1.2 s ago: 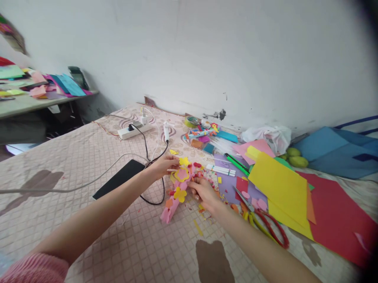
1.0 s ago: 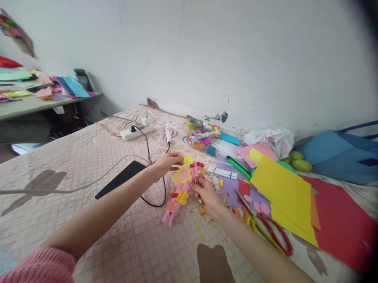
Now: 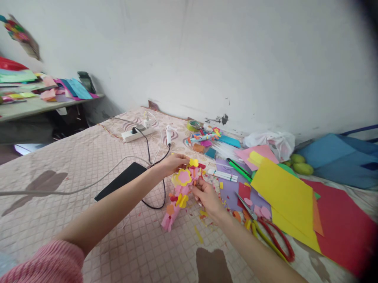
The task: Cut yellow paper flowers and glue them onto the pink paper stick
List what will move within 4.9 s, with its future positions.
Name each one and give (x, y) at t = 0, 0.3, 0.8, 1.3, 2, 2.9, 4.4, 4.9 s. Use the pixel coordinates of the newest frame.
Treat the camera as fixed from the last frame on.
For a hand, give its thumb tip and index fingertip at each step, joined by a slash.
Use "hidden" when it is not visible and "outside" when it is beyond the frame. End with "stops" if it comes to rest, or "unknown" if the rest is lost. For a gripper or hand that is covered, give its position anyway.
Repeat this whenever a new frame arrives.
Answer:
right hand: (189, 186)/(192, 187) (189, 186)/(192, 188) (205, 173)/(206, 178) (201, 162)/(196, 160) (201, 161)/(196, 159) (200, 162)/(194, 161) (201, 167)/(195, 165) (199, 166)/(194, 164)

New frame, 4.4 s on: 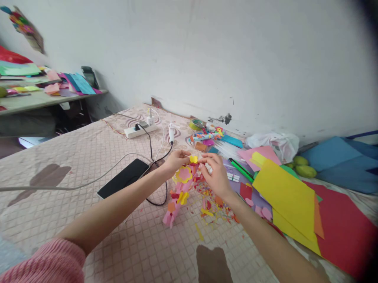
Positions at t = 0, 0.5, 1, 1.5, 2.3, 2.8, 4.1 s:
right hand: (203, 165)/(198, 163) (202, 164)/(197, 162) (201, 165)/(194, 161) (199, 166)/(191, 160) (200, 167)/(192, 162) (209, 166)/(204, 161) (190, 176)/(193, 173)

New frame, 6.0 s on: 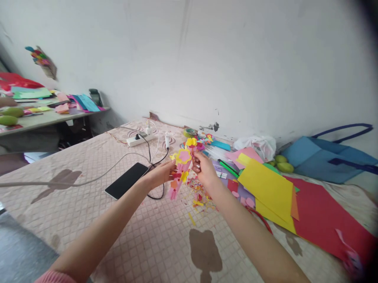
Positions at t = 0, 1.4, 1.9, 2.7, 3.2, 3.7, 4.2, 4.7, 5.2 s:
pink paper stick with flowers: (182, 168) (222, 181) (211, 194) (215, 196) (213, 196) (207, 181) (210, 178) (209, 177) (196, 170)
left hand: (177, 159)/(181, 164) (175, 171)/(174, 171) (206, 182)/(210, 187) (214, 204)/(216, 194) (216, 205)/(214, 198) (212, 191)/(208, 187) (216, 188)/(211, 184) (214, 186)/(210, 182) (200, 177)/(198, 173)
right hand: (194, 153)/(198, 157) (248, 161)/(255, 167) (236, 172)/(240, 178) (235, 173)/(238, 179) (235, 173)/(237, 181) (234, 204)/(231, 202) (214, 197)/(209, 192) (212, 194)/(206, 190) (257, 221)/(256, 218)

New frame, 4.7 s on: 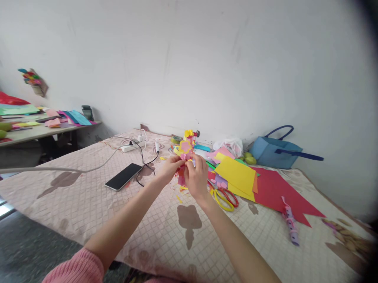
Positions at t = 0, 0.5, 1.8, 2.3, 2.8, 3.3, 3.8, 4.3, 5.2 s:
pink paper stick with flowers: (185, 156) (179, 157) (176, 162) (163, 152) (165, 155) (174, 159) (172, 156) (168, 158) (166, 157)
red and yellow scissors: (222, 197) (222, 197) (222, 197) (222, 197) (220, 190) (218, 189) stops
left hand: (189, 161)/(187, 161) (182, 161)/(181, 160) (177, 168)/(176, 166) (163, 157)/(161, 155) (166, 161)/(164, 159) (174, 163)/(174, 162) (172, 160)/(171, 159) (168, 162)/(167, 162) (167, 162)/(165, 162)
right hand: (188, 167)/(184, 165) (212, 175)/(214, 176) (202, 153)/(195, 156) (211, 176)/(208, 179) (216, 181)/(216, 184) (219, 181)/(219, 185) (218, 182)/(218, 187) (217, 182)/(216, 186) (219, 182)/(220, 187)

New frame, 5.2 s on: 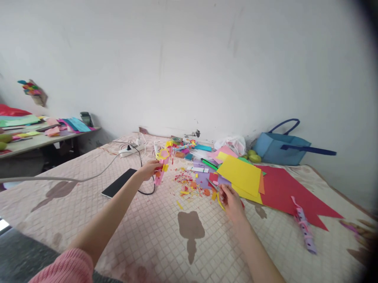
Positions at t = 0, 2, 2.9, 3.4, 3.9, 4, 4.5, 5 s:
pink paper stick with flowers: (164, 161) (171, 164) stops
red and yellow scissors: (219, 193) (217, 191) (225, 196) (224, 195) (235, 195) (232, 193) (237, 194) (237, 194)
left hand: (165, 166)/(163, 166) (168, 159)/(167, 157) (181, 182)/(182, 184) (181, 182)/(182, 184) (180, 184)/(181, 183) (181, 183)/(181, 183) (182, 185)/(183, 185) (182, 185)/(183, 185)
right hand: (221, 185)/(223, 190) (220, 186)/(219, 190) (228, 190)/(233, 192) (225, 199)/(229, 196) (236, 197)/(239, 194) (231, 194)/(229, 188) (222, 197)/(216, 197) (216, 195)/(217, 195)

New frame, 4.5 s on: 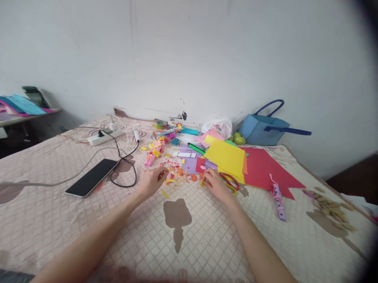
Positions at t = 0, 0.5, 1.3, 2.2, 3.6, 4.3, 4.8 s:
large yellow paper sheet: (226, 156) (226, 156) (226, 156) (225, 154) (228, 153) (212, 204) (207, 208)
small yellow paper scrap: (203, 183) (198, 180) (201, 168) stops
left hand: (166, 174)/(168, 174) (166, 175)/(168, 174) (176, 186)/(178, 183) (173, 183)/(175, 185) (173, 200)/(176, 201) (177, 224)/(185, 201) (182, 226)/(182, 228)
right hand: (209, 182)/(203, 182) (203, 181)/(204, 181) (224, 168)/(224, 166) (220, 166)/(222, 164) (233, 157)/(235, 162) (209, 235)/(204, 235) (233, 255)/(220, 238)

